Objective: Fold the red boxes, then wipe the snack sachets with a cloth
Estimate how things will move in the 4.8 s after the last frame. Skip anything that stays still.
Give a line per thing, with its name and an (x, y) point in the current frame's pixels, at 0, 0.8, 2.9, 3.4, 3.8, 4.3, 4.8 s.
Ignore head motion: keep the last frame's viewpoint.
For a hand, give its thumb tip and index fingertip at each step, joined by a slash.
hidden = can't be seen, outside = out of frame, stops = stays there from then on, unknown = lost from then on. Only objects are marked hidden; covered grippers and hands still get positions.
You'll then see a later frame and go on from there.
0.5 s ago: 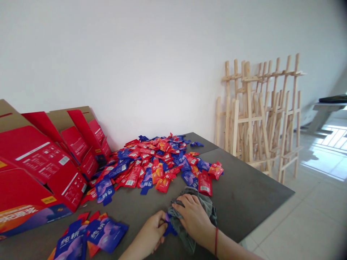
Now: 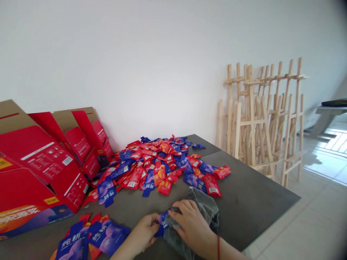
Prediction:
grey cloth: (197, 218) (194, 219) (193, 215) (195, 216) (197, 217) (197, 215) (180, 231)
blue snack sachet: (164, 224) (160, 223) (110, 238) stops
red snack sachet: (165, 187) (165, 187) (165, 187) (177, 197) (178, 212) (169, 220) (161, 215)
right hand: (176, 224)/(170, 210) (169, 225)/(163, 212) (182, 207)/(179, 200) (174, 213)/(180, 203) (176, 220)/(175, 211) (189, 220)/(181, 210) (171, 231)/(164, 210)

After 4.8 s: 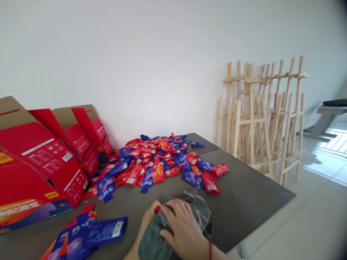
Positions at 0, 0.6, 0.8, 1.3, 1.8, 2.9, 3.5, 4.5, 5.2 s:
grey cloth: (176, 225) (198, 207) (192, 213) (196, 205) (191, 211) (196, 199) stops
red snack sachet: (158, 209) (166, 209) (158, 208) (169, 210) (166, 213) (169, 209) (147, 224) (120, 234) (120, 234)
left hand: (167, 210)/(159, 216) (155, 203)/(155, 203) (160, 211)/(162, 206) (160, 212)/(162, 200) (155, 212)/(158, 197) (157, 212)/(159, 215) (141, 204)/(142, 196) (116, 176)/(105, 177) (166, 200)/(168, 180)
right hand: (167, 225)/(161, 205) (191, 207)/(181, 195) (168, 221)/(160, 206) (191, 205)/(180, 193) (191, 214)/(177, 202) (190, 201)/(182, 198) stops

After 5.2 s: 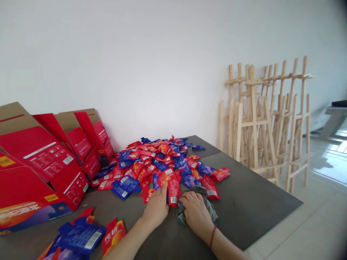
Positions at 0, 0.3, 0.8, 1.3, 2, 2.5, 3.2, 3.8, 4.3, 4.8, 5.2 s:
grey cloth: (197, 204) (197, 205) (199, 206) (196, 203) (198, 218) (200, 209) (199, 209) (193, 196) (200, 216) (206, 213) (206, 213)
blue snack sachet: hidden (153, 223) (168, 223) (155, 236) outside (182, 244) (184, 241) (179, 222) (170, 237) (148, 231) (112, 223)
left hand: (165, 205)/(167, 184) (162, 202)/(164, 192) (164, 206)/(160, 194) (157, 205)/(157, 199) (172, 247)/(175, 224) (170, 240)/(172, 210) (175, 251)/(176, 225) (167, 232)/(174, 223) (158, 246)/(170, 229) (133, 219)/(139, 220) (143, 219)/(144, 206)
right hand: (186, 207)/(179, 204) (185, 208)/(178, 202) (178, 207)/(174, 199) (178, 208)/(176, 202) (174, 236)/(172, 218) (183, 209)/(181, 200) (182, 214)/(179, 203) (190, 194)/(187, 185) (175, 232)/(171, 219) (192, 217)/(184, 208) (192, 218)/(184, 207)

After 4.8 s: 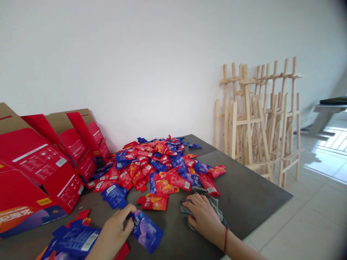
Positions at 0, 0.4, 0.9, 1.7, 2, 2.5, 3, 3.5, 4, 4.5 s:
grey cloth: (203, 210) (203, 210) (203, 210) (204, 209) (204, 211) (197, 216) (197, 202) (200, 204) (192, 215) (195, 198)
blue snack sachet: (145, 230) (109, 224) (103, 226) (94, 227) stops
blue snack sachet: (114, 196) (114, 196) (114, 196) (131, 189) (171, 193) (166, 200) (169, 223) (170, 222) (161, 223) (173, 221)
left hand: (130, 220)/(136, 220) (140, 219)/(141, 206) (118, 210)/(114, 212) (146, 192)/(141, 179) (171, 207)/(174, 188) (156, 199)/(156, 203) (163, 221)/(161, 224) (162, 230)/(164, 225) (165, 221)/(164, 228) (155, 221)/(165, 220)
right hand: (189, 215)/(182, 206) (189, 215)/(181, 205) (189, 215)/(181, 205) (189, 214)/(181, 205) (187, 213)/(181, 205) (174, 234)/(167, 222) (181, 201)/(175, 192) (187, 206)/(182, 199) (169, 228)/(161, 216) (194, 192)/(188, 186)

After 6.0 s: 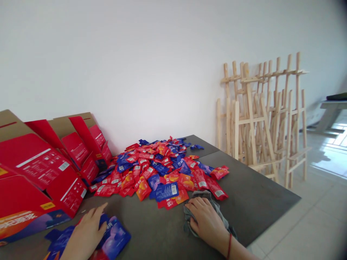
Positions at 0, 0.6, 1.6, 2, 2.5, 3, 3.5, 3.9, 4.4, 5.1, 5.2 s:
grey cloth: (206, 214) (206, 214) (208, 214) (200, 211) (203, 208) (201, 215) (202, 212) (202, 215) (200, 221) (204, 217) (203, 218)
blue snack sachet: (114, 237) (108, 212) (100, 226) (100, 226) (100, 226) (100, 226) (100, 226) (100, 226) (100, 226) hidden hidden
red snack sachet: (143, 188) (143, 188) (167, 225) (174, 219) (176, 216) (170, 219) (174, 217) (175, 220) (168, 217) (117, 235) (111, 238)
left hand: (107, 218)/(110, 205) (109, 233)/(118, 214) (154, 228)/(156, 212) (173, 218)/(174, 220) (173, 216)/(172, 220) (170, 226)/(174, 224) (164, 221)/(174, 214) (165, 222)/(171, 221) (165, 222)/(170, 224) unknown
right hand: (192, 218)/(185, 210) (191, 217)/(185, 210) (192, 217)/(184, 209) (189, 210)/(182, 198) (198, 203)/(191, 198) (181, 216)/(173, 204) (190, 206)/(183, 195) (192, 209)/(187, 206) (182, 221)/(171, 212) (189, 216)/(181, 208) (190, 216)/(181, 208)

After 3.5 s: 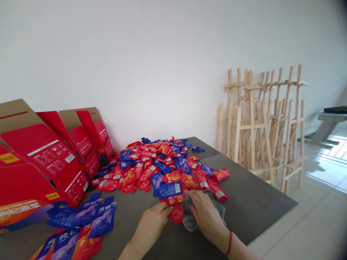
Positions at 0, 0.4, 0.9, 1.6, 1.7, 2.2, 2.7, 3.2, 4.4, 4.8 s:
grey cloth: (203, 210) (203, 214) (201, 219) (204, 216) (204, 216) (204, 216) (204, 216) (203, 216) (203, 218) (202, 227)
red snack sachet: (176, 214) (178, 217) (171, 213) (120, 229) (113, 231) (111, 227) (108, 229) stops
blue snack sachet: (170, 190) (170, 190) (170, 190) (170, 190) (170, 190) (170, 190) (171, 189) (174, 192) (175, 228) (169, 230)
left hand: (166, 217)/(175, 212) (166, 219)/(172, 218) (167, 218)/(172, 221) unknown
right hand: (192, 205)/(185, 193) (193, 208)/(188, 204) (183, 218)/(173, 209) (190, 214)/(182, 206) (191, 214)/(182, 206) (190, 215)/(182, 206) (189, 214)/(182, 206) (189, 215)/(182, 207) (191, 214)/(185, 207) (182, 229)/(174, 220)

